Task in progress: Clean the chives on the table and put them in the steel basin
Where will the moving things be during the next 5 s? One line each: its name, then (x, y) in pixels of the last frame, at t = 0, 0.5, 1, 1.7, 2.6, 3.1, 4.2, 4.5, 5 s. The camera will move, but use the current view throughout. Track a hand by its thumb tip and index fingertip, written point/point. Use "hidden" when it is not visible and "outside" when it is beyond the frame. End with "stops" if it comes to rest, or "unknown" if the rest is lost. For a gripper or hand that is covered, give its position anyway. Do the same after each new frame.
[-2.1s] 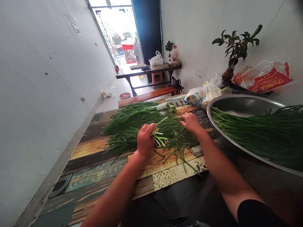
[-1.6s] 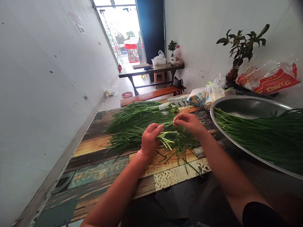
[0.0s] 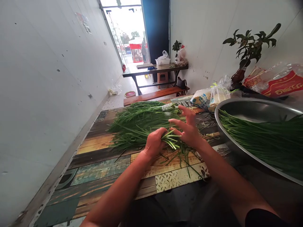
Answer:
right hand: (172, 128)/(170, 121) (170, 130)/(170, 131) (172, 129)/(172, 131) (172, 127)/(171, 129) (172, 126)/(171, 128) (174, 127)/(175, 130) (179, 121)/(175, 116) (172, 131)/(170, 131) (176, 120)/(172, 121)

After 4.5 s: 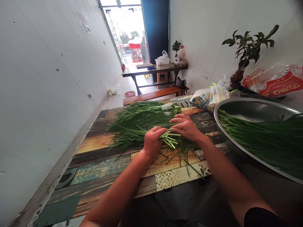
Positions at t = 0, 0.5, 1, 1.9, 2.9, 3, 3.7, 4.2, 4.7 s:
right hand: (172, 130)/(169, 130) (176, 119)/(172, 121) (172, 124)/(171, 128) (185, 114)/(189, 122) (179, 126)/(178, 127) (179, 126)/(178, 128) (181, 132)/(180, 135) (181, 131)/(182, 134) (179, 129)/(180, 133)

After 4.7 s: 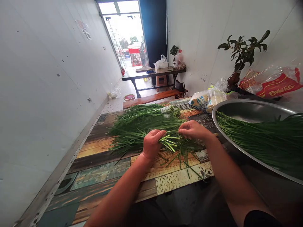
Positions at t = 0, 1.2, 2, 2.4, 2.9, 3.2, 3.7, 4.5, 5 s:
right hand: (178, 132)/(180, 135) (185, 117)/(184, 122) (186, 119)/(187, 119) (187, 119)/(182, 116) (178, 120)/(177, 119) (170, 131)/(173, 136) (176, 127)/(179, 133) (185, 112)/(186, 119) (175, 126)/(186, 130)

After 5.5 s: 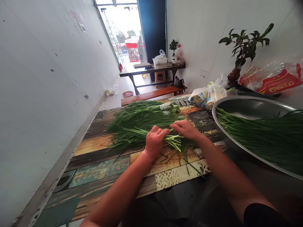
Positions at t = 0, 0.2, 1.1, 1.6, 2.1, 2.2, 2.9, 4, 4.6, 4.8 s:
left hand: (169, 133)/(169, 132) (163, 129)/(163, 130) (166, 131)/(167, 128) (167, 133)/(169, 129) (165, 133)/(168, 129) (166, 133)/(168, 129) (168, 134)/(169, 130) (163, 132)/(166, 129) (167, 134)/(169, 132) (167, 134)/(169, 131)
right hand: (170, 125)/(177, 131) (179, 114)/(184, 123) (170, 129)/(168, 129) (171, 130)/(170, 131) (173, 124)/(174, 126) (175, 119)/(176, 122) (169, 130)/(180, 134) (175, 125)/(182, 130) (168, 131)/(179, 136) (172, 128)/(184, 131)

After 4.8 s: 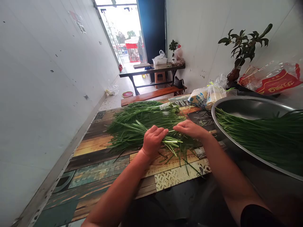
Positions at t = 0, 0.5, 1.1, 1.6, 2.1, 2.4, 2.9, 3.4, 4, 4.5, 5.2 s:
small bunch of green chives: (146, 135) (138, 134) (140, 135) (146, 136) (146, 136) (145, 135) (145, 135) (145, 136) (145, 136) (144, 136) (142, 135)
left hand: (167, 134)/(169, 131) (154, 126)/(154, 123) (156, 127)/(156, 123) (164, 133)/(168, 129) (164, 132)/(166, 129) (165, 133)/(167, 131) (165, 134)/(166, 131) (166, 134)/(167, 132) (162, 133)/(166, 131) (163, 133)/(165, 125) (156, 130)/(158, 126)
right hand: (172, 129)/(184, 132) (181, 119)/(181, 118) (179, 114)/(178, 114) (173, 125)/(171, 126) (183, 114)/(184, 106) (169, 131)/(167, 130) (172, 130)/(171, 131) (175, 120)/(176, 123) (190, 107)/(188, 118) (188, 114)/(189, 115) (185, 116)/(184, 116)

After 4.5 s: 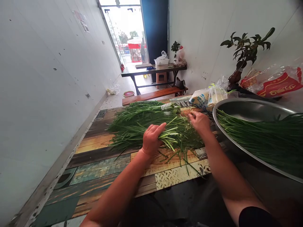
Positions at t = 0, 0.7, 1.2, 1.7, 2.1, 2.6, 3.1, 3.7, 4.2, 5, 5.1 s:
single chive stalk: hidden (176, 121) (174, 121) (173, 121) (181, 113) (178, 102) (177, 113) (170, 131) (168, 130) stops
left hand: (164, 132)/(166, 124) (157, 130)/(160, 126) (162, 131)/(165, 125) (160, 130)/(162, 123) (158, 130)/(160, 122) (158, 130)/(159, 121) (158, 129)/(158, 122) (161, 130)/(163, 125) (168, 134)/(170, 130) stops
right hand: (189, 115)/(190, 115) (186, 117)/(185, 117) (184, 114)/(183, 113) (184, 114)/(184, 115) (201, 104)/(201, 107) (204, 104)/(204, 105) (192, 108)/(193, 109) (179, 120)/(178, 121) (176, 120)/(175, 118) (186, 116)/(188, 122) (187, 116)/(186, 118)

